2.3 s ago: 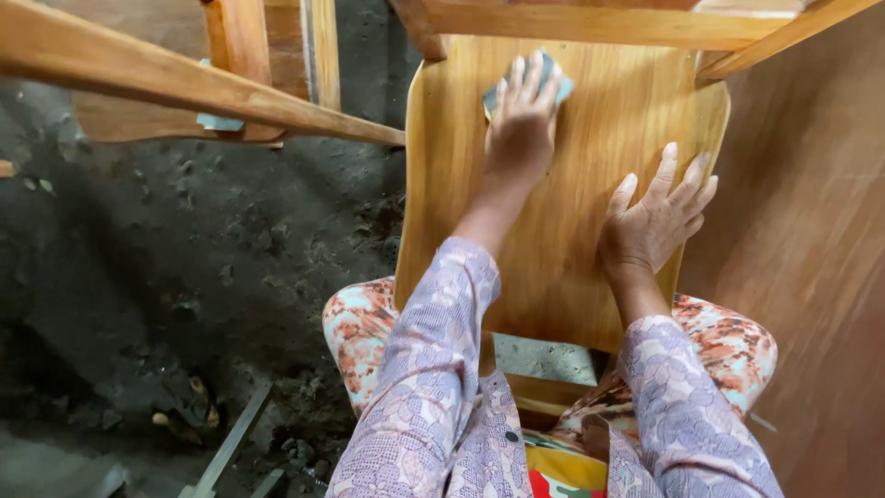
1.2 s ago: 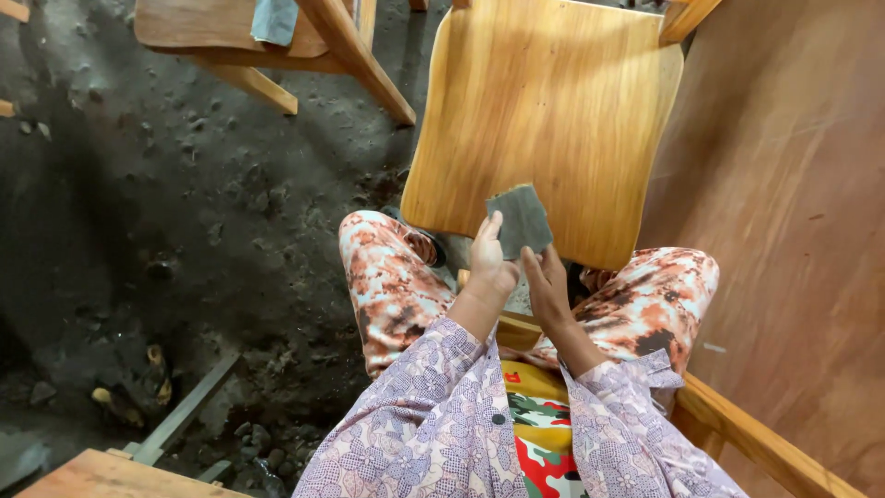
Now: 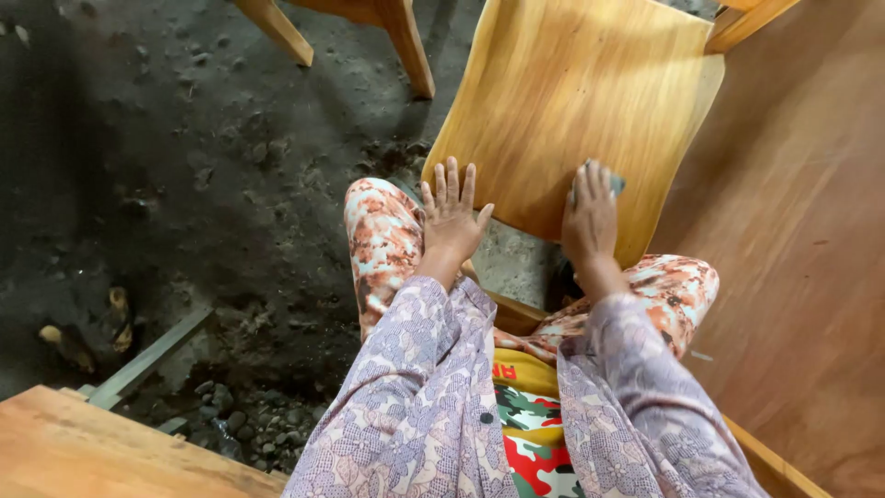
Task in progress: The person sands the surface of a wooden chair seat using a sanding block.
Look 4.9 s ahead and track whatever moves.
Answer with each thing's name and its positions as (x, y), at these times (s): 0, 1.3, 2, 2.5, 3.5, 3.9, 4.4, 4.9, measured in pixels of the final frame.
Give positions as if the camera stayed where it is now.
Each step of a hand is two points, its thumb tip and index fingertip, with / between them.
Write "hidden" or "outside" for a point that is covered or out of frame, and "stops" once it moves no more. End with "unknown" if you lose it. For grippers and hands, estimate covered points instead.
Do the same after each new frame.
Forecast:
grey sanding block: (596, 190) (643, 219) (585, 176) (557, 234) (592, 191) (591, 197) (612, 165) (596, 240)
left hand: (493, 208)/(471, 166) (488, 185)/(470, 147) (459, 138)/(445, 125) stops
right hand: (573, 193)/(578, 167) (615, 226)/(626, 199) (555, 189)/(562, 163) (534, 250)/(535, 224) (569, 203)/(574, 179) (564, 211)/(566, 187) (585, 174)/(593, 151) (570, 254)/(575, 228)

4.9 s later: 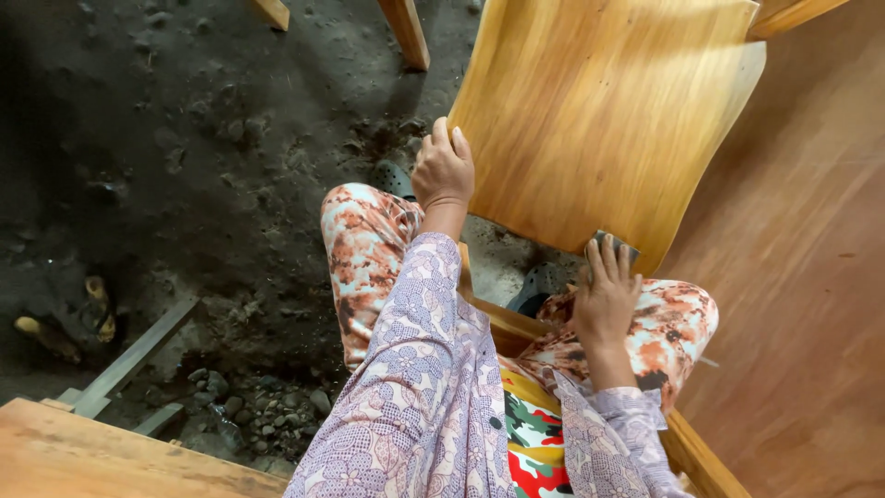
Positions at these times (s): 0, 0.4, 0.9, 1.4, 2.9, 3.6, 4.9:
grey sanding block: (611, 255) (667, 157) (577, 223) (598, 119) (549, 130) (524, 200) (557, 63)
left hand: (458, 133)/(443, 120) (458, 135)/(442, 122) (457, 135)/(441, 121) (459, 134)/(442, 122) (445, 126)/(444, 148) stops
right hand: (583, 268)/(590, 240) (640, 165)/(648, 139) (547, 237)/(549, 210) (568, 130)/(579, 96) (518, 141)/(527, 105) (494, 217)/(501, 186) (526, 76)/(535, 37)

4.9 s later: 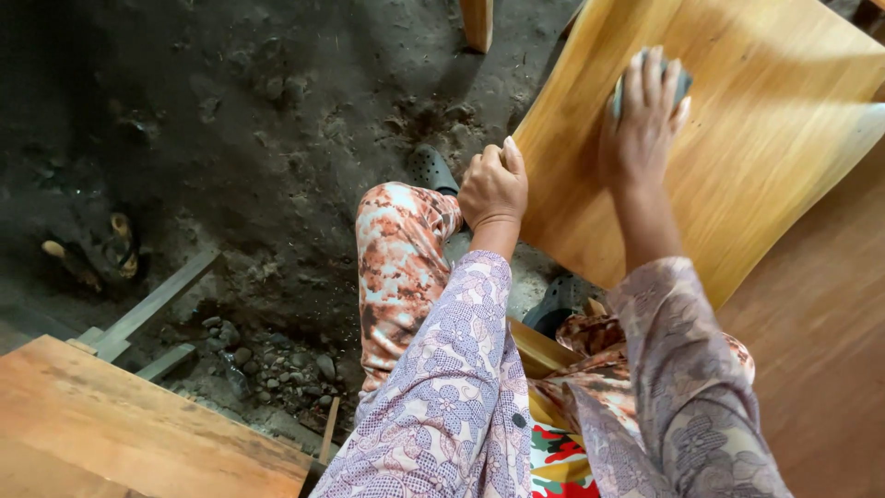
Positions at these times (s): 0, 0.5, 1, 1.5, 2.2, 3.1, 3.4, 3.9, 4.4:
grey sanding block: (651, 91) (601, 219) (692, 92) (609, 239) (636, 193) (622, 192) (584, 277) (619, 273) (563, 277)
left hand: (511, 144)/(502, 164) (511, 142)/(504, 164) (509, 142)/(504, 164) (510, 141)/(505, 163) (512, 142)/(505, 166) (509, 144)/(503, 165) (511, 143)/(502, 153) (581, 325)/(555, 271) (584, 301)/(568, 279)
right hand: (612, 99)/(634, 57) (562, 228)/(583, 194) (654, 105)/(677, 63) (571, 246)/(597, 212) (602, 193)/(627, 160) (589, 198)/(613, 161) (556, 285)/(563, 255) (648, 277)/(648, 271) (594, 290)/(582, 293)

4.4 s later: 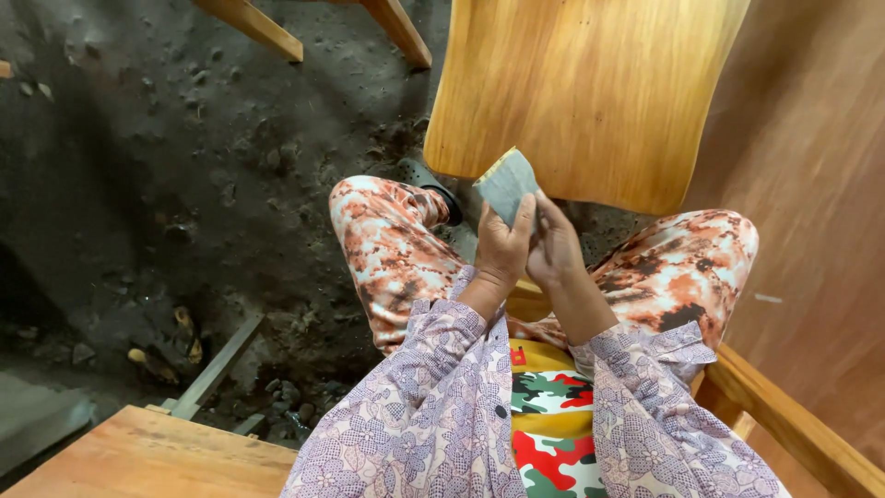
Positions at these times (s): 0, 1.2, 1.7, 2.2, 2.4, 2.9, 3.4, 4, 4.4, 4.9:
grey sanding block: (507, 187) (503, 193) (521, 180) (516, 181) (520, 161) (510, 190) (515, 149) (496, 105) (494, 176) (503, 162)
left hand: (532, 200)/(516, 190) (521, 215)/(527, 174) (525, 199)/(530, 171) (534, 205)/(535, 166) (540, 183)/(537, 148) (531, 213)/(524, 179) (531, 170)/(530, 138) (517, 125)/(509, 95) (512, 197)/(510, 168) (519, 185)/(520, 157)
right hand: (536, 187)/(530, 196) (529, 205)/(523, 213) (536, 202)/(533, 190) (576, 200)/(595, 164) (567, 205)/(598, 150) (590, 204)/(612, 143) (588, 213)/(629, 144) (664, 157)/(716, 147) (666, 157)/(711, 146) (663, 157)/(710, 143)

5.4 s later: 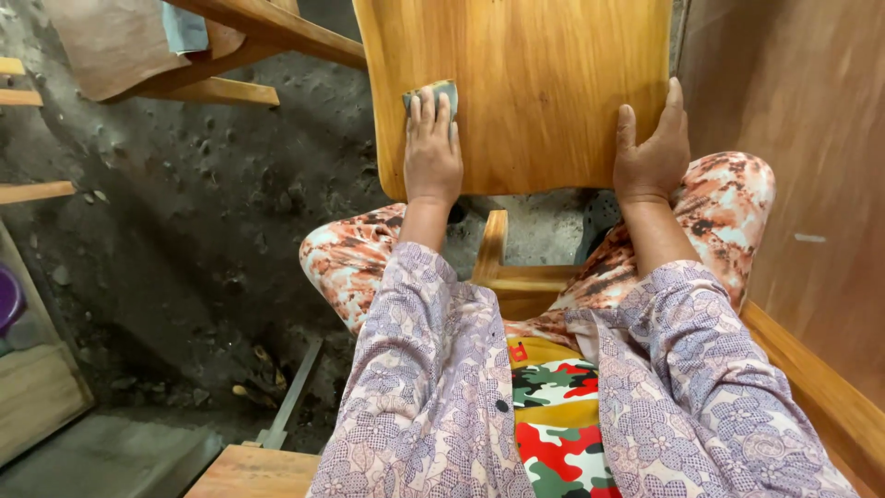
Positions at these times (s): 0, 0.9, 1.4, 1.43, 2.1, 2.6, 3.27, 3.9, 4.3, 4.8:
grey sanding block: (430, 107) (413, 182) (423, 137) (430, 148) (453, 148) (470, 137) (485, 165) (488, 185) (492, 131) (497, 125)
left hand: (454, 125)/(442, 95) (437, 200)/(425, 170) (446, 154)/(435, 124) (453, 166)/(441, 136) (482, 162)/(468, 135) (494, 152)/(487, 125) (508, 181)/(501, 151) (510, 203)/(505, 172) (515, 152)/(508, 120) (521, 144)/(513, 114)

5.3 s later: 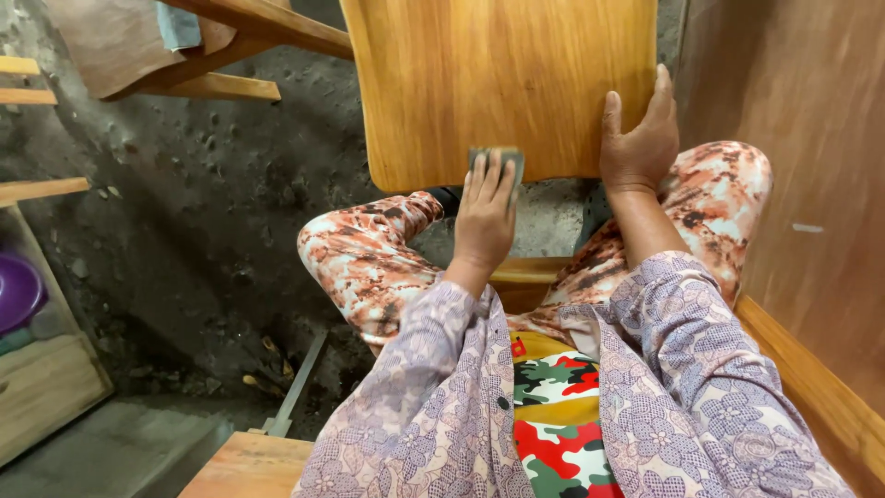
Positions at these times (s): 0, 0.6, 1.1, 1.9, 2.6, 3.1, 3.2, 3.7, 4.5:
grey sanding block: (495, 172) (509, 146) (518, 101) (404, 181) (420, 119) (417, 151) (413, 126) (423, 176) (439, 177)
left hand: (515, 193)/(512, 163) (532, 166)/(532, 133) (546, 119)/(539, 86) (429, 196)/(415, 170) (447, 128)/(431, 102) (440, 165)/(432, 137) (437, 142)/(428, 113) (446, 193)/(437, 164) (463, 193)/(452, 164)

